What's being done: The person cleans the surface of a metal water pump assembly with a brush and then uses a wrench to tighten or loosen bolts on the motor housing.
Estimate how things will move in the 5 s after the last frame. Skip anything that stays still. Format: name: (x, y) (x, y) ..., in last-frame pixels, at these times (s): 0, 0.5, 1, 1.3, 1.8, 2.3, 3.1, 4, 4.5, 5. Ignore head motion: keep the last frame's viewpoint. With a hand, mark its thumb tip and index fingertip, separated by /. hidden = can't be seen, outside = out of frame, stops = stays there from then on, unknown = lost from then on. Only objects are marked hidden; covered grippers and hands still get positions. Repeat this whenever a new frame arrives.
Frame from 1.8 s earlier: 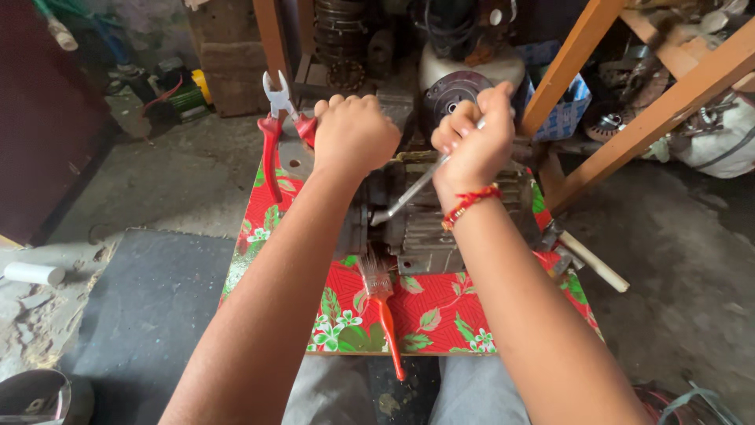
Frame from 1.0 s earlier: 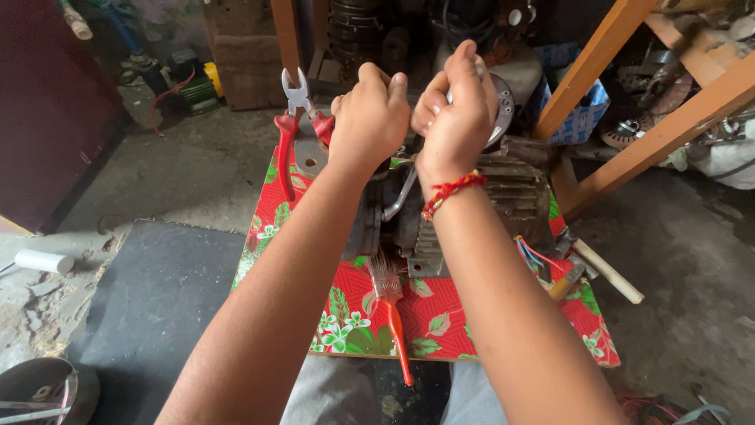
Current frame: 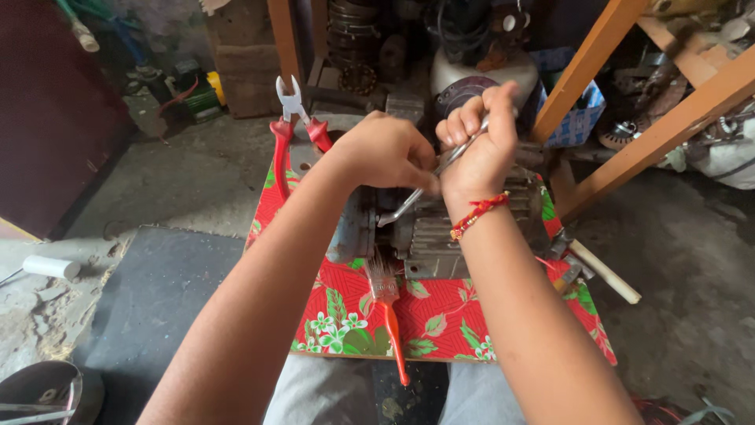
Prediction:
silver ring wrench: (441, 168) (424, 134) (519, 140) (433, 179) (405, 189) (412, 172) (417, 196) (439, 147) (418, 153) (415, 147)
left hand: (429, 196)/(421, 179) (432, 140)/(424, 158) (435, 134)/(421, 147) (425, 128)/(418, 138) (394, 101)/(391, 99) (403, 109)/(409, 92) (416, 108)/(407, 112) (406, 93)/(398, 103) (406, 118)/(386, 116) (403, 117)/(390, 119)
right hand: (521, 84)/(489, 115) (433, 165)/(420, 150) (501, 119)/(510, 100) (493, 116)/(461, 118) (455, 92)/(431, 83) (435, 112)/(417, 104) (442, 195)/(412, 146) (483, 107)/(445, 141) (454, 108)/(422, 138) (448, 109)/(420, 126)

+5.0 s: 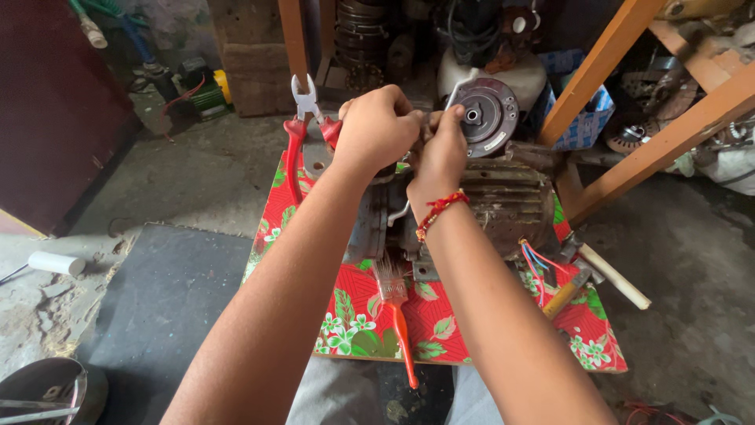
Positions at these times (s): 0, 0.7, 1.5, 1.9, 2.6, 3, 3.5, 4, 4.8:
silver ring wrench: (429, 146) (420, 142) (411, 143) (410, 159) (409, 160) (405, 158) (404, 161) (394, 223) (399, 233)
left hand: (419, 116)/(405, 118) (404, 113)/(401, 109) (403, 118)/(405, 124) (405, 119)/(412, 126) (395, 116)/(400, 128) (389, 129)/(396, 126) (390, 137)/(392, 132) (387, 134)/(383, 131) (407, 122)/(402, 122)
right hand: (464, 109)/(436, 125) (442, 101)/(417, 126) (437, 40)/(417, 68) (434, 28)/(438, 62) (426, 47)/(432, 66) (422, 44)/(430, 65) (420, 48)/(427, 69) (387, 39)/(381, 81) (451, 134)/(431, 177)

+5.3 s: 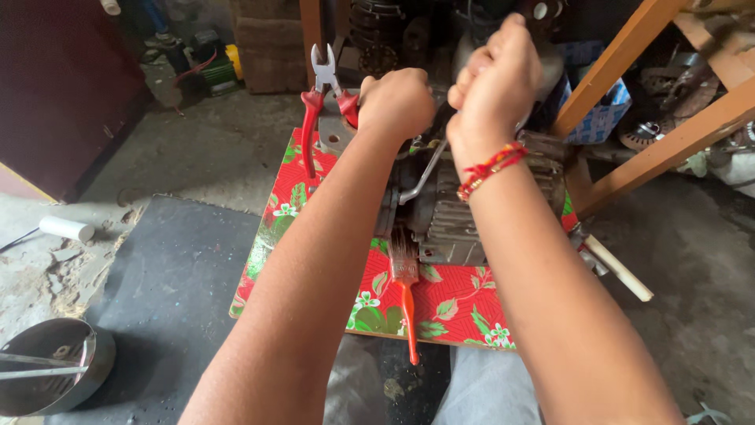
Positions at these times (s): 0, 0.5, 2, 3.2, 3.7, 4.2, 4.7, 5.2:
silver ring wrench: (438, 153) (433, 144) (429, 163) (430, 185) (427, 203) (433, 199) (500, 274) (471, 278)
right hand: (520, 16)/(502, 60) (476, 21)/(472, 44) (497, 26)/(480, 71) (504, 91)/(489, 136) (493, 172)/(492, 207) (505, 155)/(499, 195) (489, 123)/(491, 164) (429, 252)/(440, 253)

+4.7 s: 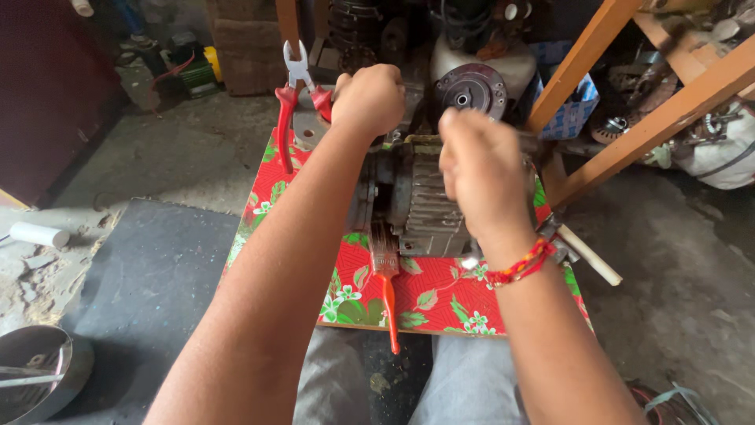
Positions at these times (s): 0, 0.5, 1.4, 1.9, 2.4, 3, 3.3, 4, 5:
silver ring wrench: (471, 260) (448, 271) stops
left hand: (399, 88)/(396, 92) (397, 92)/(396, 92) (399, 92)/(395, 93) (399, 92)/(395, 93) (398, 95)/(393, 94) (396, 94)/(390, 97) (397, 96)/(391, 97) (399, 97)/(392, 94) (412, 133)/(399, 121)
right hand: (455, 116)/(458, 155) (407, 246)/(418, 247) (381, 199)/(387, 189) (380, 200)/(387, 190) (381, 200)/(385, 188) (380, 195)/(386, 193) (379, 197)/(386, 190) (379, 194)/(387, 191) (381, 202)/(387, 194)

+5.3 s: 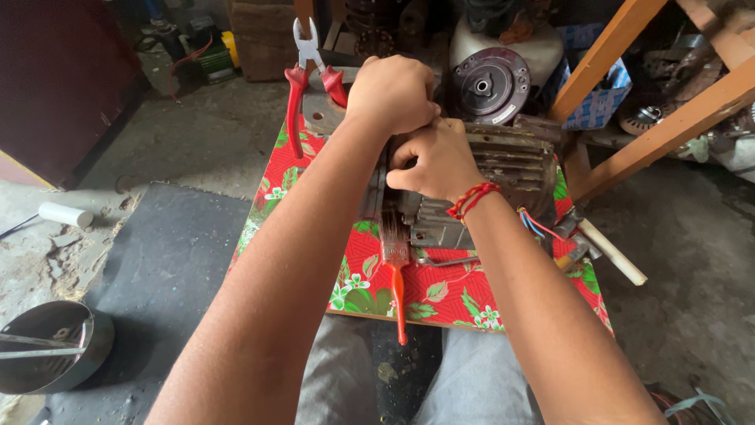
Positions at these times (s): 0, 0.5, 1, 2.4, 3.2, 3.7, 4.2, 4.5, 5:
left hand: (434, 115)/(418, 105) (435, 116)/(423, 105) (434, 114)/(431, 113) (440, 121)/(431, 116) (436, 110)/(431, 117) (433, 106)/(430, 115) (435, 110)/(427, 117) stops
right hand: (396, 179)/(403, 176) (394, 182)/(400, 174) (393, 184)/(399, 173) (395, 177)/(403, 176) (396, 183)/(406, 179) (400, 182)/(403, 175) (397, 179)/(396, 148) (397, 174)/(397, 167) (396, 179)/(401, 175)

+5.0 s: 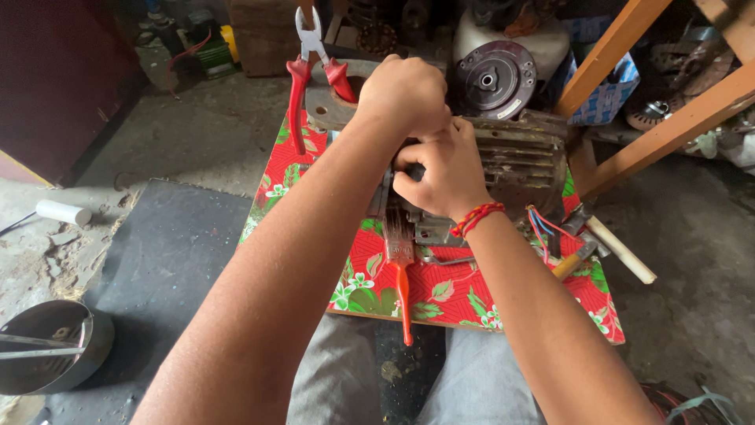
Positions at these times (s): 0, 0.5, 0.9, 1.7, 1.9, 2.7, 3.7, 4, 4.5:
left hand: (438, 113)/(424, 112) (436, 116)/(424, 109) (433, 118)/(424, 106) (430, 121)/(425, 106) (433, 112)/(426, 102) (434, 111)/(428, 102) (404, 195)/(400, 166) (412, 168)/(421, 158) (409, 163)/(420, 157)
right hand: (399, 177)/(404, 172) (398, 177)/(405, 174) (402, 179)/(402, 168) (398, 179)/(406, 169) (404, 174)/(410, 168) (396, 185)/(402, 167) (461, 121)/(471, 106) (462, 108)/(479, 120) (462, 108)/(481, 119)

